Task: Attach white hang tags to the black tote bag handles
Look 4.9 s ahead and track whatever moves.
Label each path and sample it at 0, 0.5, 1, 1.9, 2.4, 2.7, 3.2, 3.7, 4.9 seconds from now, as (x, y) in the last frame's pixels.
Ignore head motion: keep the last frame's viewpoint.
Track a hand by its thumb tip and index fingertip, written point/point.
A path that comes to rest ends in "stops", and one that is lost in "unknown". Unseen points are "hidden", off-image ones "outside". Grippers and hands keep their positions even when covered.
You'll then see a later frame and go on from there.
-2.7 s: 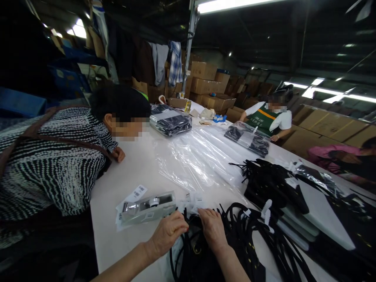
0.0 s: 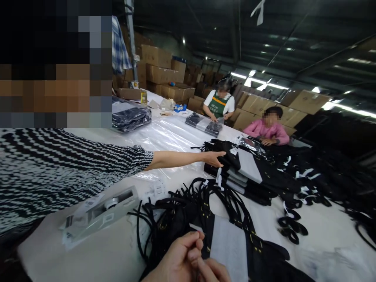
white hang tag: (197, 230) hidden hidden hidden hidden (209, 242) (198, 244) (216, 234) (220, 230)
left hand: (197, 232)/(201, 237) (212, 232)/(212, 229) (201, 273)/outside (200, 210)/(210, 206) (198, 207)/(200, 213) (199, 210)/(199, 215) (198, 214)/(199, 217) (210, 221)/(206, 219) (209, 227)/(209, 229)

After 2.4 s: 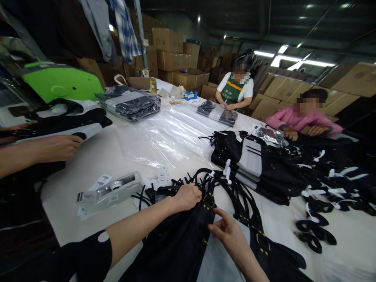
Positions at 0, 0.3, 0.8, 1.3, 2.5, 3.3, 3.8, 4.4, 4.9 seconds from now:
white hang tag: hidden (205, 236) (194, 236) (214, 229) (218, 225) (222, 223) (211, 203) (215, 205) (217, 207)
left hand: (198, 198)/(199, 204) (199, 202)/(197, 206) (197, 205)/(197, 209) (208, 214)/(204, 212) (207, 220)/(206, 222) (205, 218)/(204, 219) (200, 215)/(205, 215) (207, 218)/(212, 222) (206, 218)/(214, 219)
right hand: (210, 223)/(209, 212) (208, 233)/(205, 226) (197, 241)/(207, 223) (217, 230)/(218, 227) (207, 225)/(206, 223) unknown

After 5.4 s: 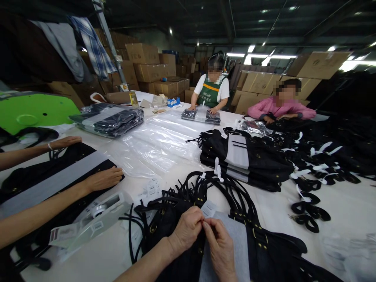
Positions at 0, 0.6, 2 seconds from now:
left hand: (200, 221)/(203, 228) (200, 219)/(203, 219) (197, 222)/(201, 229)
right hand: (205, 223)/(203, 223) (208, 215)/(206, 221) (203, 217)/(204, 223)

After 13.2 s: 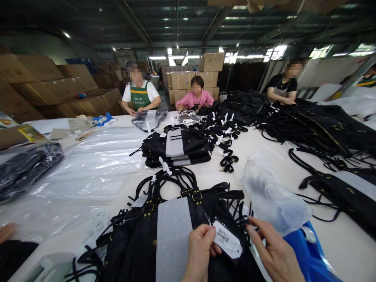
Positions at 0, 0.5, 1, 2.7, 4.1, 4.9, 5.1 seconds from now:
white hang tag: (227, 239) (203, 240) (162, 235) (174, 217) (162, 204) hidden hidden
left hand: (217, 226)/(218, 237) (193, 246)/(197, 232) (161, 235)/(169, 225) (142, 238)/(145, 239) (147, 209)/(152, 202) (144, 210)/(152, 202) (144, 211)/(153, 203)
right hand: (247, 230)/(245, 217) (208, 242)/(208, 243) (162, 240)/(167, 254) (150, 209)/(153, 215) (164, 208)/(162, 215) (154, 204)/(158, 208) (152, 204)/(157, 207)

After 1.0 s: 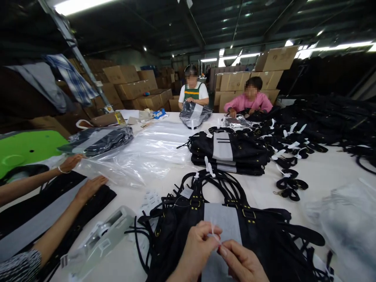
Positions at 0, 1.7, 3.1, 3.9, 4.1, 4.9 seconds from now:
white hang tag: (215, 237) (223, 224) (210, 204) hidden hidden (212, 223)
left hand: (213, 237)/(221, 231) (187, 228)/(189, 230) (193, 202)/(198, 198) (191, 203)/(198, 198) (191, 203)/(198, 199) (186, 194)/(188, 195)
right hand: (221, 245)/(220, 262) (197, 204)/(198, 210) (213, 209)/(208, 215) (201, 201)/(204, 207) (199, 200)/(203, 205) (202, 201)/(199, 201)

